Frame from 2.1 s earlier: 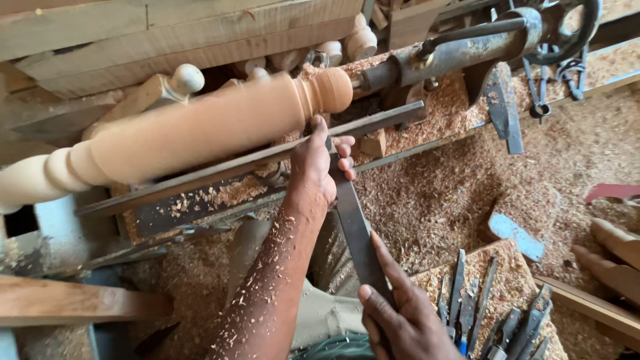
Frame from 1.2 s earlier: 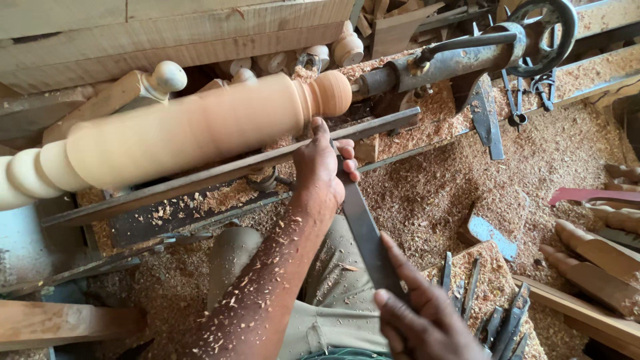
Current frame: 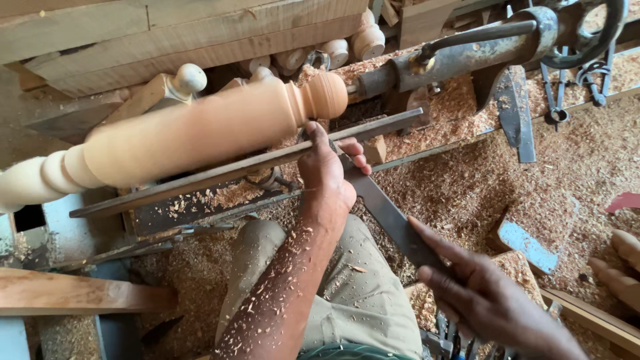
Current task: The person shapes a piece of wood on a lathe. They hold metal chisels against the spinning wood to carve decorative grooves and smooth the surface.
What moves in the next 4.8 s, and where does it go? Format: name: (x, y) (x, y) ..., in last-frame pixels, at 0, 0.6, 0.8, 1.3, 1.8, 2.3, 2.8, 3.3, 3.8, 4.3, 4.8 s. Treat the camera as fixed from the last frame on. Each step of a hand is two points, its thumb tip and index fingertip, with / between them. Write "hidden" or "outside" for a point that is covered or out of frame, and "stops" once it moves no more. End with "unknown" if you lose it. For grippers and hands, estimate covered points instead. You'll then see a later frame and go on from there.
long flat steel chisel: (386, 213) (357, 230) (374, 217) (401, 206) (358, 233) (381, 222) (371, 223) (387, 214) (376, 223) (357, 232) (353, 232)
left hand: (310, 123)/(334, 135) (316, 123)/(350, 150) (311, 120)/(346, 140) (312, 129)/(335, 138) (310, 126)/(345, 147) (301, 130)/(338, 145) (308, 127)/(341, 146) (309, 125)/(340, 141) (310, 124)/(341, 141) (323, 115)/(351, 134) (326, 115)/(342, 125)
right hand: (415, 279)/(409, 237) (371, 309)/(377, 258) (405, 294)/(399, 253) (456, 269)/(438, 233) (379, 312)/(375, 262) (416, 289)/(400, 238) (392, 289)/(385, 246) (431, 274)/(412, 233) (404, 278)/(397, 238) (359, 285)/(372, 234) (352, 285)/(368, 236)

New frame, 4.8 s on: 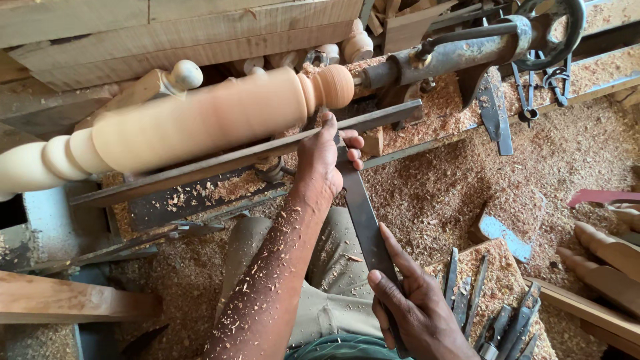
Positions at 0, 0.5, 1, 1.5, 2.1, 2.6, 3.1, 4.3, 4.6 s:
long flat steel chisel: (364, 220) (355, 224) (360, 218) (366, 220) (411, 239) (373, 146) (422, 162) stops
wide flat chisel with blue-collared handle: (461, 304) (461, 304) (461, 304) (461, 304) (461, 304) (461, 304) (461, 304) (469, 322) (470, 327)
left hand: (327, 112)/(342, 122) (331, 113)/(337, 118) (328, 111)/(344, 121) (332, 116)/(349, 128) (355, 133)/(357, 154) (338, 103)/(340, 86) (370, 150)/(370, 138) (342, 285)/(341, 274) (379, 284)/(372, 277)
right hand: (367, 271)/(376, 226) (363, 280)/(372, 234) (378, 281)/(385, 232) (388, 285)/(395, 241) (422, 309)/(426, 265) (349, 184)/(358, 150) (469, 301)/(475, 310) (427, 333)/(437, 335) (459, 347)/(464, 349)

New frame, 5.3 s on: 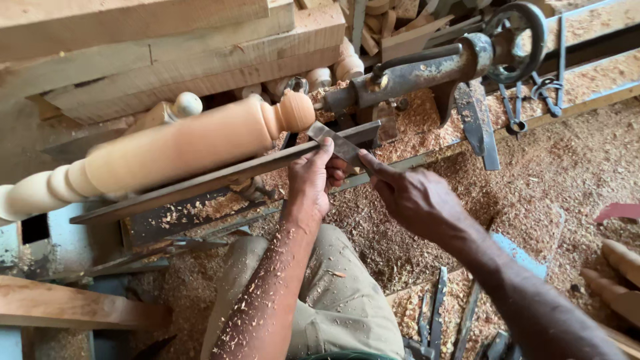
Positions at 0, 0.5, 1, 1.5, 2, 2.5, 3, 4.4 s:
wide flat chisel with blue-collared handle: (340, 146) (337, 130) (329, 126) (334, 126) (330, 128) (329, 129) (331, 124) (345, 136)
left hand: (331, 140)/(337, 152) (330, 128)/(338, 144) (334, 125)/(357, 136) (336, 127)/(358, 138) (335, 127)/(358, 140) (335, 127)/(356, 143) (335, 124)/(360, 136) (346, 136)/(362, 154)
right hand: (376, 177)/(368, 152) (386, 150)/(367, 131) (389, 121)/(354, 116) (393, 123)/(357, 118) (385, 139)/(359, 124) (383, 138)/(358, 127) (391, 120)/(359, 114) (389, 160)/(372, 141)

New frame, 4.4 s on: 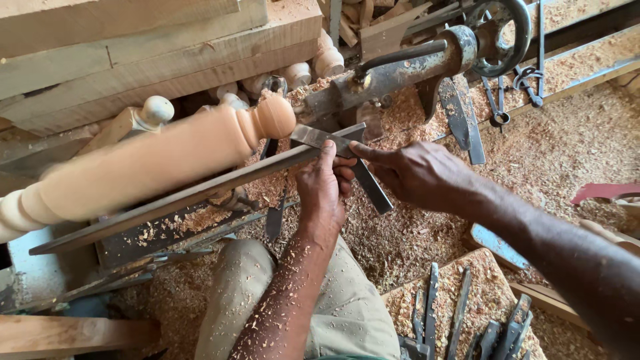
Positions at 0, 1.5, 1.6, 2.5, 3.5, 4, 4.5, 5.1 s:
wide flat chisel with blue-collared handle: (326, 142) (327, 155) (325, 158) (323, 163) (314, 170) (310, 173) stops
left hand: (327, 141)/(345, 161) (330, 160)/(339, 175) (330, 163)/(338, 180) (331, 163)/(338, 177) (315, 164)/(333, 175) (312, 165)/(326, 179) (312, 173)/(319, 194) (315, 173)/(320, 182)
right hand: (371, 169)/(354, 148) (368, 195)/(358, 166) (367, 199)/(358, 166) (348, 205)/(347, 170) (309, 225)/(329, 183) (294, 225)/(322, 190) (277, 216)/(307, 187) (281, 218)/(306, 185)

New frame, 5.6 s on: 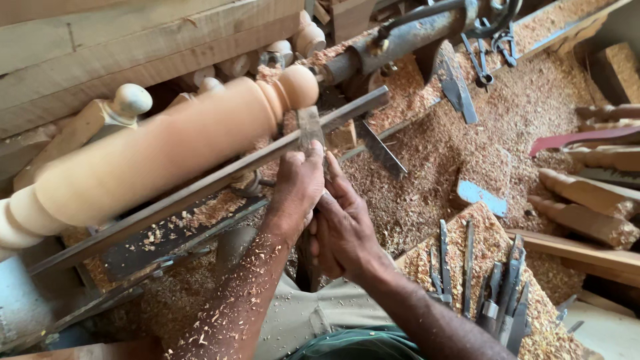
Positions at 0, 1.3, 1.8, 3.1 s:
wide flat chisel with blue-collared handle: (312, 137) (297, 140) (321, 129) (328, 81)
left hand: (315, 141)/(324, 169) (297, 144)/(309, 171) (330, 135)/(344, 159) (330, 81)/(357, 90)
right hand: (322, 187)/(331, 151) (308, 195)/(318, 154) (372, 165)/(357, 139) (379, 68)/(346, 63)

